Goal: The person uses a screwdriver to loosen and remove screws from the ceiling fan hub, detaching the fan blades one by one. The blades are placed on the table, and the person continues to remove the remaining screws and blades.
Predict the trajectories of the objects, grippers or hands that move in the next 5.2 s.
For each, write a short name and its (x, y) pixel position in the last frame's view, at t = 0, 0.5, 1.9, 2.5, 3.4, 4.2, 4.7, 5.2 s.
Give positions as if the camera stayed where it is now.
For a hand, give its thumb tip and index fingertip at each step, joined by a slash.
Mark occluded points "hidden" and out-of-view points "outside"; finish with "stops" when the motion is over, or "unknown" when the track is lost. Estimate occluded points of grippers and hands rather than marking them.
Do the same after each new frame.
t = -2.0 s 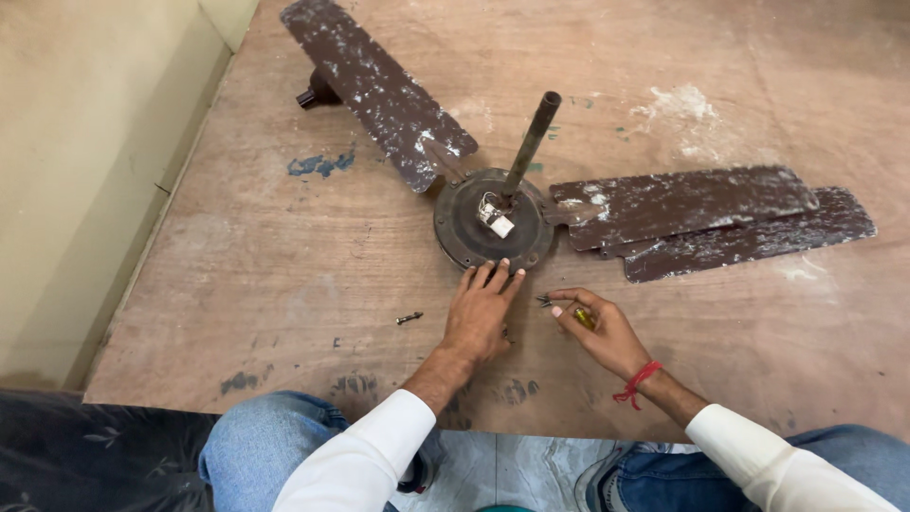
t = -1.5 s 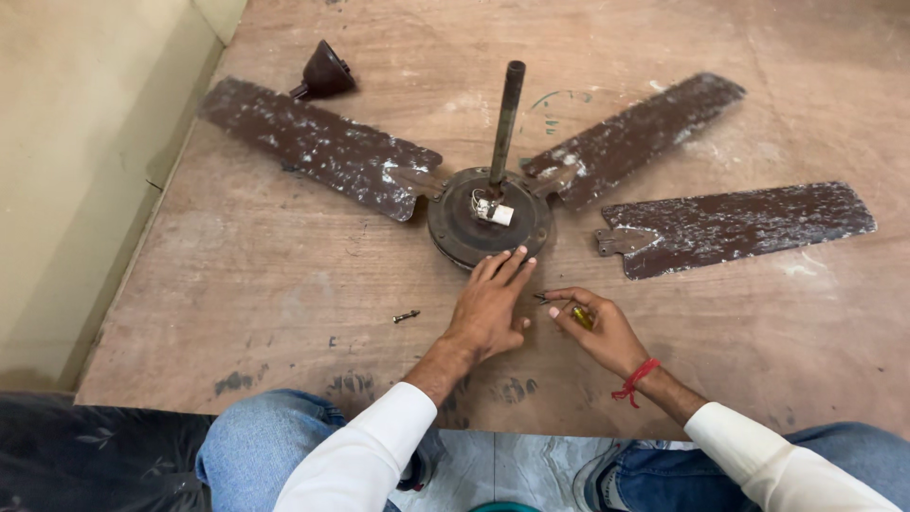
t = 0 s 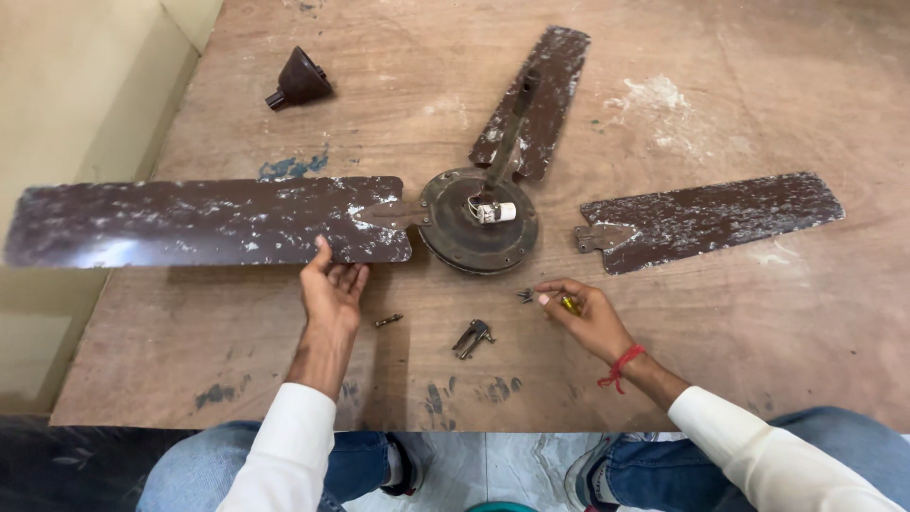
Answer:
loose brown paint-speckled fan blade: (711, 222) (711, 222) (705, 214) (685, 209) (676, 217) (693, 224) (702, 222) (696, 207)
small yellow screwdriver: (569, 303) (595, 338) hidden hidden (578, 237) hidden hidden hidden
left hand: (318, 236)/(339, 239) (377, 322)/(383, 324) (422, 377)/(436, 372) (498, 398)/(488, 371) (505, 328)/(465, 247) (396, 393)/(355, 273) (334, 321)/(359, 218) (433, 304)/(404, 210)
right hand: (543, 302)/(535, 290) (565, 278)/(551, 277) (586, 264)/(586, 230) (566, 244)/(569, 210) (545, 253)/(548, 218) (548, 253)/(551, 219) stops

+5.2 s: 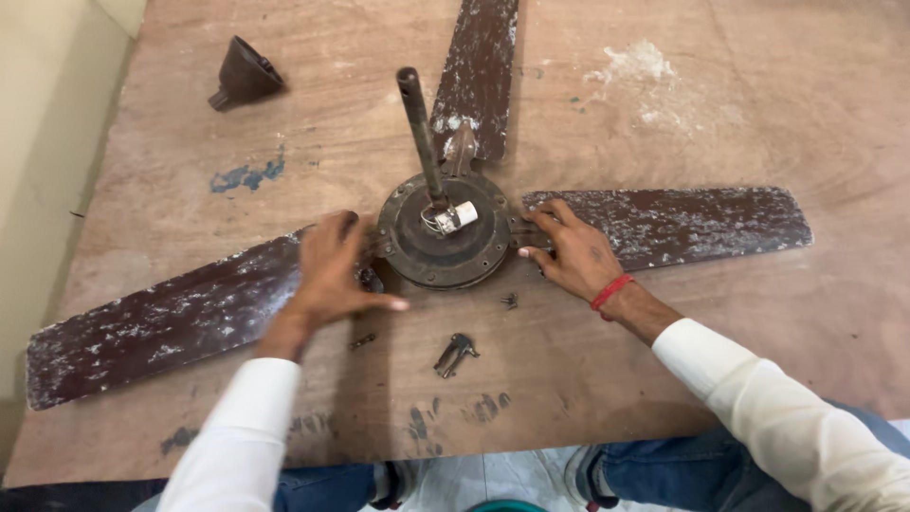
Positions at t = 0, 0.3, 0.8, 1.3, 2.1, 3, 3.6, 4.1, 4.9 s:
ceiling fan motor with downrod and two attached blades: (444, 229) (450, 230) (448, 224) (457, 203) stops
loose brown paint-speckled fan blade: (668, 226) (653, 225) (639, 227) (643, 229) (650, 227) (654, 236) (651, 261) stops
left hand: (400, 316)/(363, 214) (449, 301)/(412, 207) (457, 289)/(420, 203) (485, 262)/(426, 196) (491, 296)/(498, 236) (499, 309)/(498, 245) (494, 308)/(497, 247) (486, 298)/(497, 242) (473, 299)/(495, 241)
right hand: (521, 254)/(525, 214) (523, 253)/(525, 216) (520, 253)/(522, 216) (513, 236)/(525, 201) (533, 274)/(529, 213) (527, 283)/(537, 212) (517, 283)/(538, 217) (518, 276)/(515, 266) (503, 322)/(501, 312)

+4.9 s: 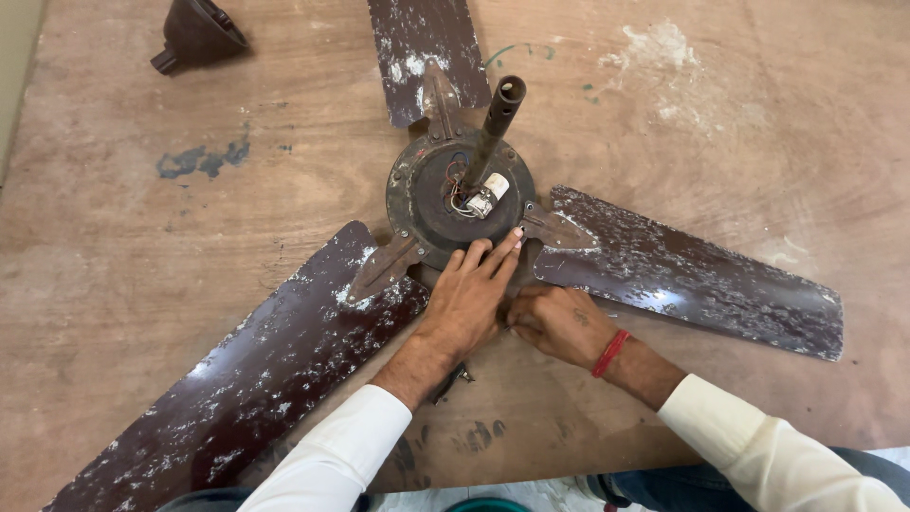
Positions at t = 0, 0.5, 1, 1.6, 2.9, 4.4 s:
left hand: (484, 308)/(513, 245) (482, 315)/(512, 250) (495, 321)/(515, 250) (494, 324)/(515, 258) stops
right hand: (517, 334)/(514, 322) (536, 297)/(523, 283) (546, 217)/(541, 201) (544, 217)/(542, 200) (542, 221)/(541, 206) (592, 203)/(591, 177)

